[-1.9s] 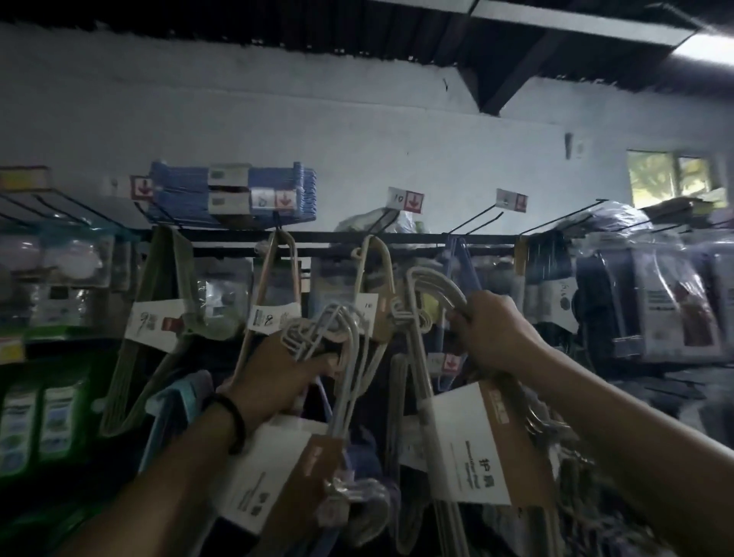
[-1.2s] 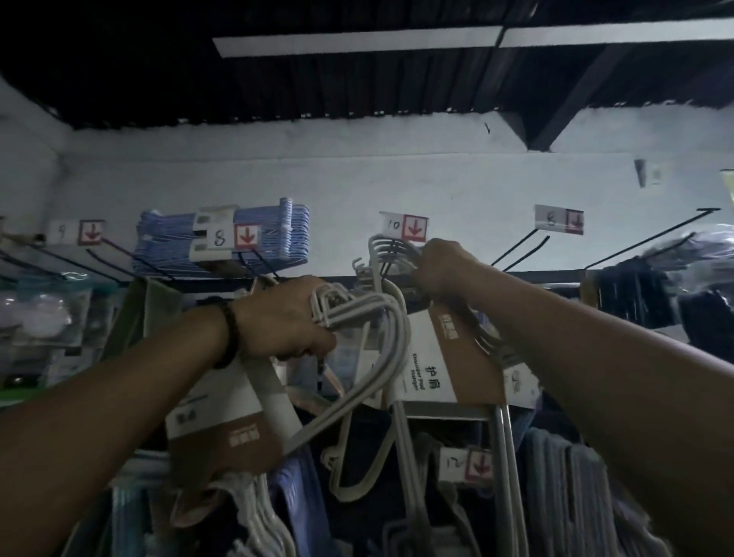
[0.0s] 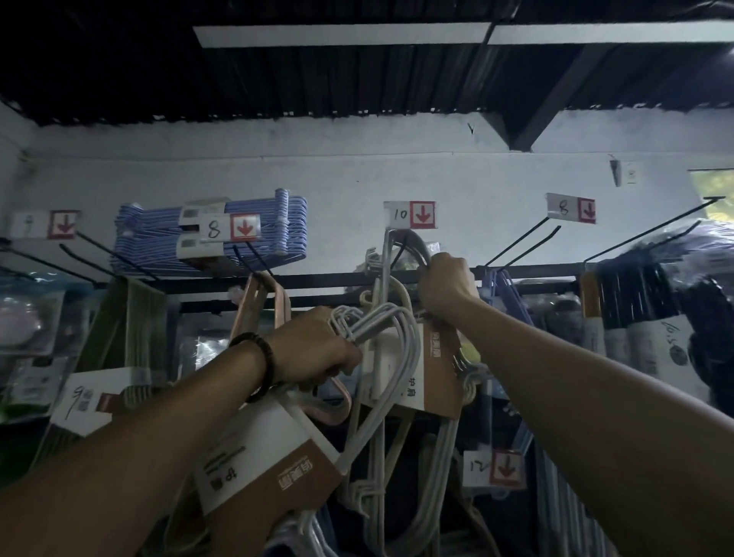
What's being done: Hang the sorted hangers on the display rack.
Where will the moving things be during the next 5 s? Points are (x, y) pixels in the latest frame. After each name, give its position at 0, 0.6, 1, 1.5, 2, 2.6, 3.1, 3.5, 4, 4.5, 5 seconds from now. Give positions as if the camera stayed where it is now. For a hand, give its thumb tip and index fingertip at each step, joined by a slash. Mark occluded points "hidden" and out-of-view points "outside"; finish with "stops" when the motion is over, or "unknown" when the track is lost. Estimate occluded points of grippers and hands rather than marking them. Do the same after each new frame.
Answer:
white hanger pack with brown label: (419, 370) (396, 384) (391, 384) (391, 384) hidden hidden hidden hidden hidden hidden hidden
white hanger pack with brown label: (267, 471) (322, 481) (337, 481) (433, 446) (440, 385) (419, 379) (398, 390) (393, 396) stops
left hand: (352, 363)/(344, 351) (369, 355)/(360, 370) (351, 334)/(358, 328) (401, 311)/(390, 304) (447, 372)/(403, 306) (421, 372)/(393, 316) (388, 396)/(386, 335) (354, 473)/(361, 453) unknown
right hand: (432, 276)/(434, 278) (410, 310)/(416, 308) (395, 252)/(409, 300) (425, 284)/(436, 279) (418, 255)/(424, 250) (425, 270)/(428, 265) (416, 301)/(430, 292) (383, 315)/(399, 316) unknown

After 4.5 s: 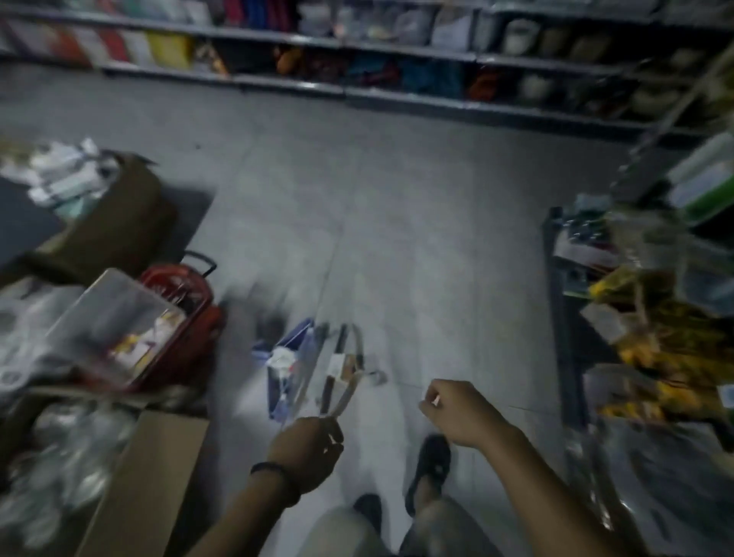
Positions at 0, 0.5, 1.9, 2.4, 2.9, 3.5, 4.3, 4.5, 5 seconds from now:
blue hanger pack with colorful label: (287, 368) (287, 368) (293, 342) (313, 275) (368, 195) (458, 212) hidden hidden hidden
blue hanger pack with colorful label: (283, 372) (283, 372) (289, 347) (302, 275) (342, 182) (432, 157) hidden hidden hidden
left hand: (342, 443)/(341, 444) (299, 373)/(300, 379) (282, 377)/(284, 380) (299, 289)/(289, 300) (321, 209)/(322, 186) (373, 142)/(426, 101) unknown
right hand: (419, 403)/(432, 411) (348, 353)/(353, 357) (288, 345)/(290, 347) (313, 286)/(312, 271) (358, 191)/(386, 181) (455, 163)/(505, 51) unknown

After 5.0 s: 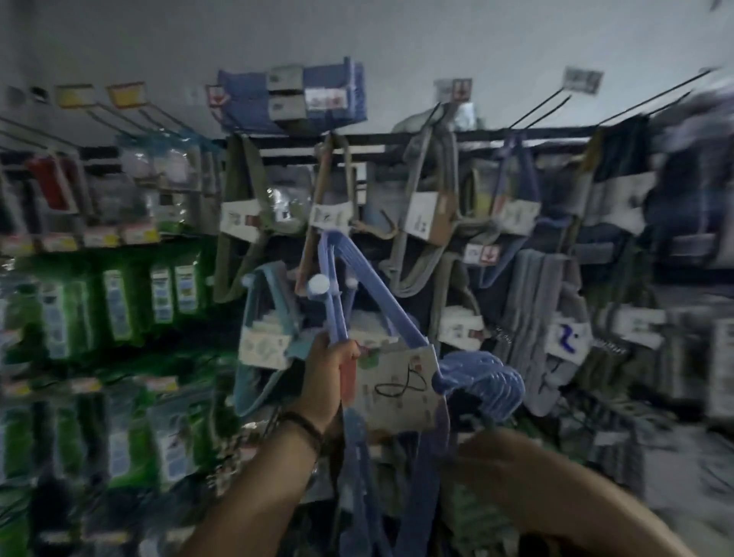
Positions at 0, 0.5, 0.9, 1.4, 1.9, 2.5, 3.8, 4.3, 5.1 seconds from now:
blue hanger pack with colorful label: (393, 390) (479, 354) (515, 346) (631, 297) (628, 202) (620, 175) (568, 202) stops
blue hanger pack with colorful label: (384, 385) (450, 351) (446, 339) (482, 296) (520, 244) (539, 220) (540, 232) (577, 214) (593, 177)
left hand: (362, 339)/(359, 342) (465, 280)/(455, 286) (465, 257)/(473, 257) (504, 220)/(480, 209) (555, 189)/(557, 173) (578, 168)/(581, 168) (556, 159)/(556, 164) (570, 133)/(562, 135) (589, 191)/(580, 147)
right hand: (424, 406)/(440, 433) (485, 270)/(492, 290) (522, 263)/(526, 287) (596, 223)/(606, 242) (598, 150)/(600, 157) (599, 113)/(602, 117) (575, 135)/(578, 154) (562, 145)/(566, 165) (588, 113)/(590, 111)

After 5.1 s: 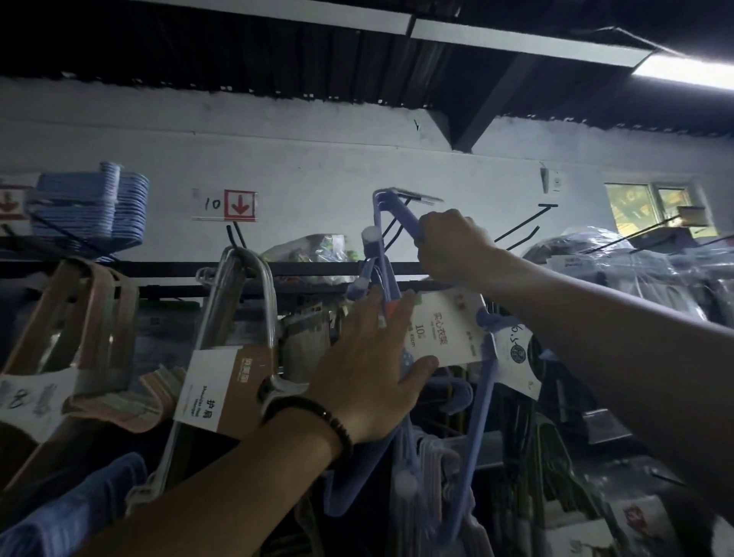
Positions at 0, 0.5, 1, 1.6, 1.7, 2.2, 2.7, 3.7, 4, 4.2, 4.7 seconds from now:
blue hanger pack with colorful label: (436, 333) (413, 336) (404, 371) outside stops
left hand: (435, 354)/(412, 286) (416, 343)/(388, 289) (391, 390)/(377, 327) outside unknown
right hand: (425, 242)/(427, 240) (414, 260)/(419, 263) (408, 298)/(420, 290) outside outside unknown

